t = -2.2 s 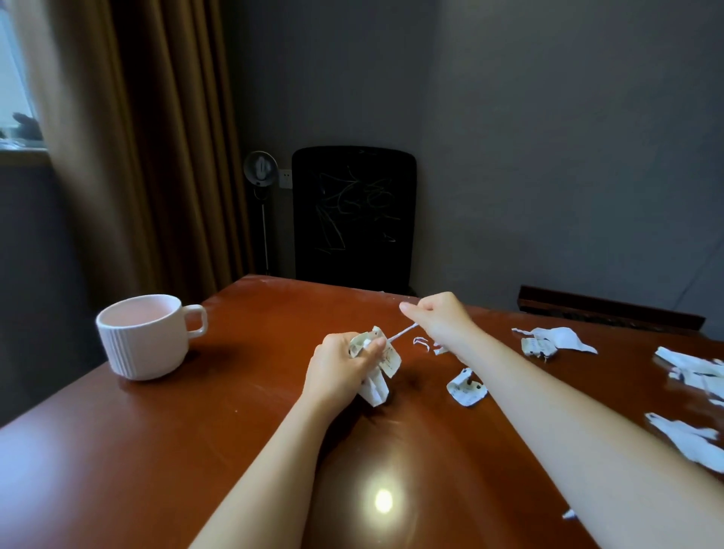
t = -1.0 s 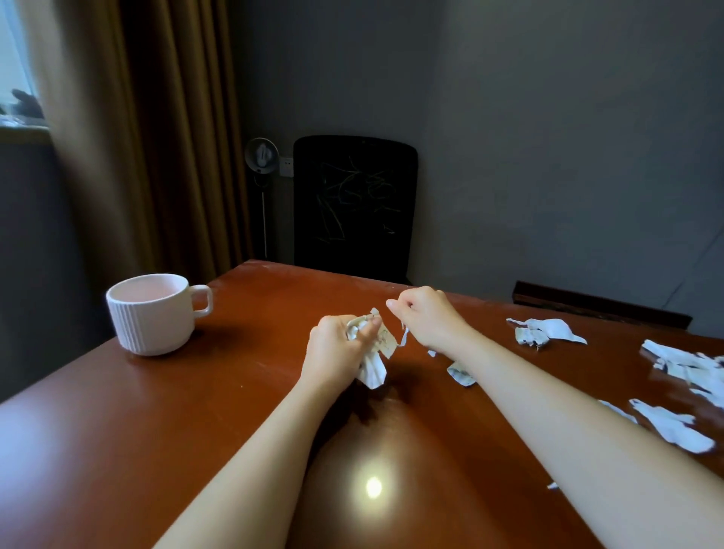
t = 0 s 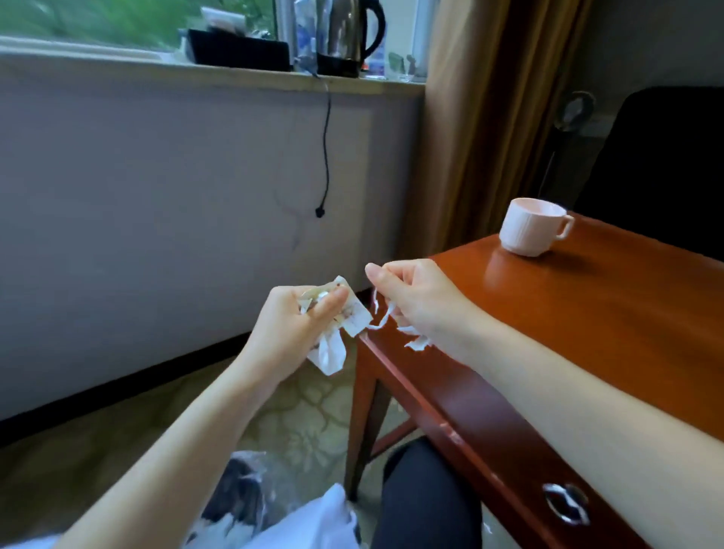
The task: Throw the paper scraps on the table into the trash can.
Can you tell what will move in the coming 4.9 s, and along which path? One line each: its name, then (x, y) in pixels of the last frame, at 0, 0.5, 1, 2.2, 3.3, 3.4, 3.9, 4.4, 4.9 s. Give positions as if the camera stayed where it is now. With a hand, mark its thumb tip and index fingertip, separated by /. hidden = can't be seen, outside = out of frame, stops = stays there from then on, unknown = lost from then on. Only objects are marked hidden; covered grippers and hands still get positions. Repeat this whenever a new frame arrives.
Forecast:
crumpled printed paper scraps: (335, 324) (164, 434) (175, 487) hidden hidden hidden hidden hidden hidden
thin white paper strips: (387, 317) (202, 416) (198, 478) hidden hidden hidden hidden hidden hidden
left hand: (345, 286)/(348, 322) (168, 403)/(168, 434) (171, 472)/(162, 497) (214, 442)/(220, 442) (694, 403)/(683, 383) outside outside outside outside
right hand: (367, 261)/(391, 299) (189, 377)/(210, 395) (198, 457)/(209, 464) (236, 441)/(235, 447) (687, 374)/(665, 368) outside outside outside outside

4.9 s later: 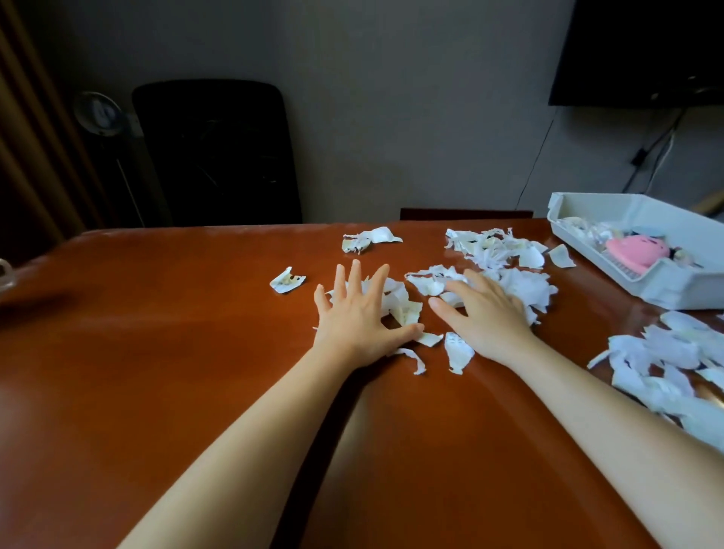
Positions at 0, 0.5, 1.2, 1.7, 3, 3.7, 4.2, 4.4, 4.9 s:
bunch of white paper scraps: (390, 298) (393, 292) (387, 294) (388, 293) outside hidden hidden hidden outside
bunch of torn white paper: (515, 290) (443, 289) (439, 294) (439, 283) outside hidden hidden hidden outside
left hand: (424, 321)/(389, 261) (402, 303)/(387, 282) (383, 294)/(379, 297) (388, 283)/(380, 306) outside unknown
right hand: (430, 297)/(441, 281) (418, 287)/(428, 257) (422, 290)/(434, 275) (438, 278)/(442, 280) outside unknown

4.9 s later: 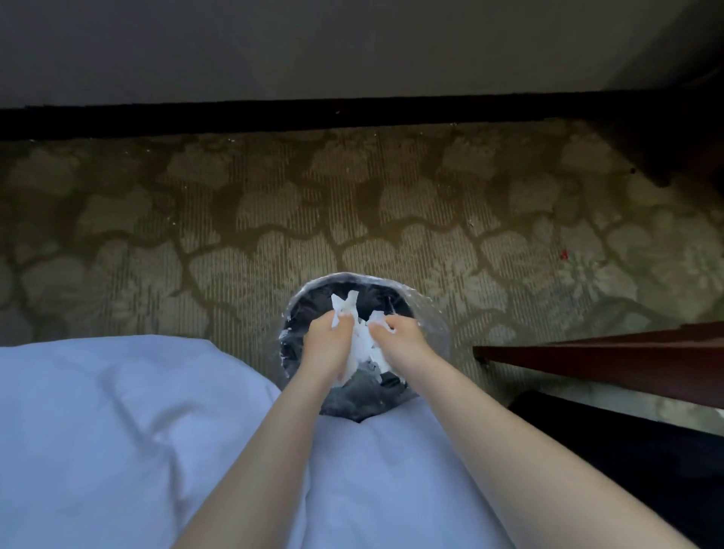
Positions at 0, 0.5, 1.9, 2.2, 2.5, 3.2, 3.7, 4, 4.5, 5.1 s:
bunch of white paper scraps: (345, 315) (360, 341) hidden hidden hidden hidden hidden hidden hidden hidden
left hand: (345, 315)/(353, 330) (350, 313)/(355, 307) unknown
right hand: (374, 326)/(381, 337) (380, 325)/(367, 319) unknown

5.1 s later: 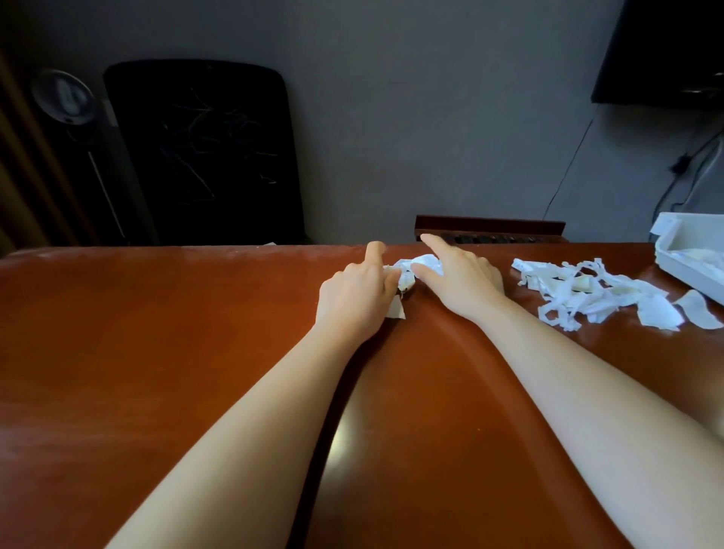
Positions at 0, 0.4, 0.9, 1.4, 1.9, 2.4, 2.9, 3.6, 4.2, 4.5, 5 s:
stained printed paper scraps: (395, 306) (404, 304) (408, 307) (388, 338) (376, 391) (238, 548) hidden hidden hidden hidden hidden
small bunch of white paper scraps: (416, 268) (418, 271) (422, 280) (436, 318) (440, 386) outside hidden hidden hidden hidden hidden
left hand: (392, 258)/(380, 240) (408, 276)/(389, 259) (397, 297)/(387, 278) (374, 328)/(367, 312) (351, 391)/(338, 401) outside unknown
right hand: (416, 257)/(425, 229) (410, 267)/(417, 259) (412, 276)/(422, 280) (432, 286)/(437, 312) (433, 340)/(458, 386) (326, 509)/outside unknown

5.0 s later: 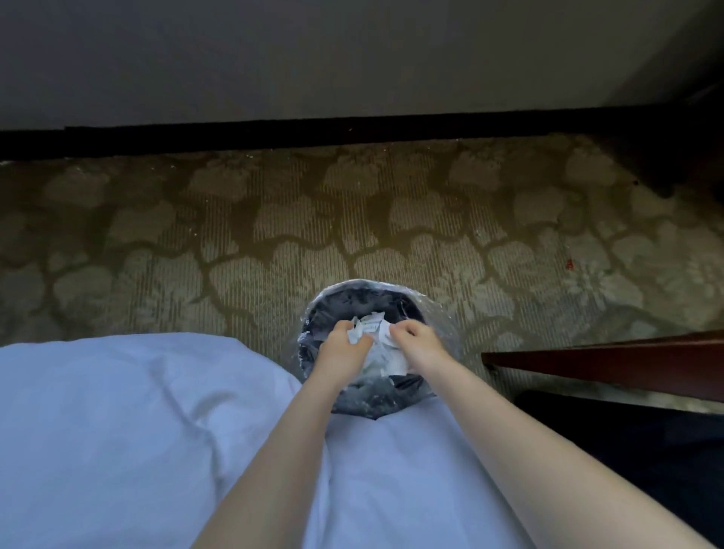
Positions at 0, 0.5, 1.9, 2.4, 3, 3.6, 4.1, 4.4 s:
stained printed paper scraps: (364, 334) (390, 350) hidden hidden hidden hidden hidden hidden
small bunch of white paper scraps: (388, 344) (401, 360) hidden hidden hidden hidden hidden hidden
left hand: (368, 329)/(353, 318) (401, 338)/(402, 343) unknown
right hand: (391, 325)/(386, 333) (433, 332)/(419, 338) unknown

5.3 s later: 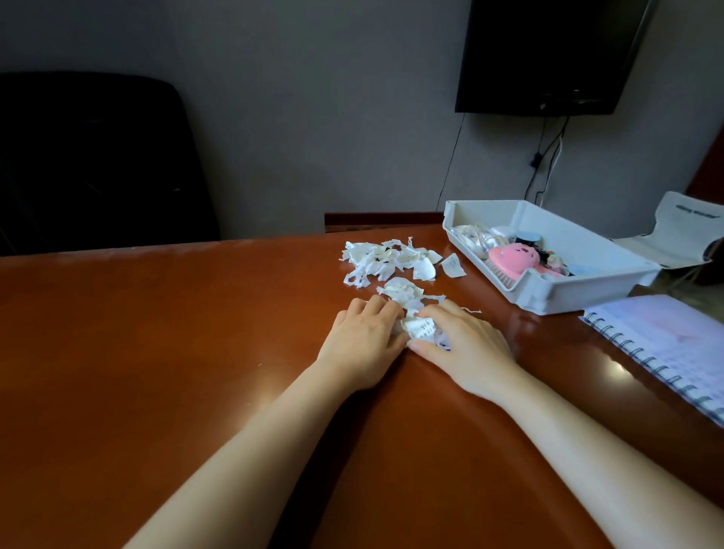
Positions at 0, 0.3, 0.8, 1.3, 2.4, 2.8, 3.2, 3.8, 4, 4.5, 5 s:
small wad of paper scraps: (398, 325) (398, 332) (337, 373) (204, 422) outside outside outside outside outside outside hidden
large wad of shredded paper: (420, 321) (426, 324) (431, 342) (334, 299) outside outside outside outside outside outside hidden
left hand: (407, 325)/(401, 312) (406, 328)/(387, 340) (339, 334)/(342, 385) (216, 351)/(223, 417) outside outside outside outside outside outside unknown
right hand: (407, 331)/(413, 299) (429, 338)/(438, 327) (426, 321)/(428, 350) (320, 264)/(346, 257) outside outside outside/(20, 461) outside outside outside unknown

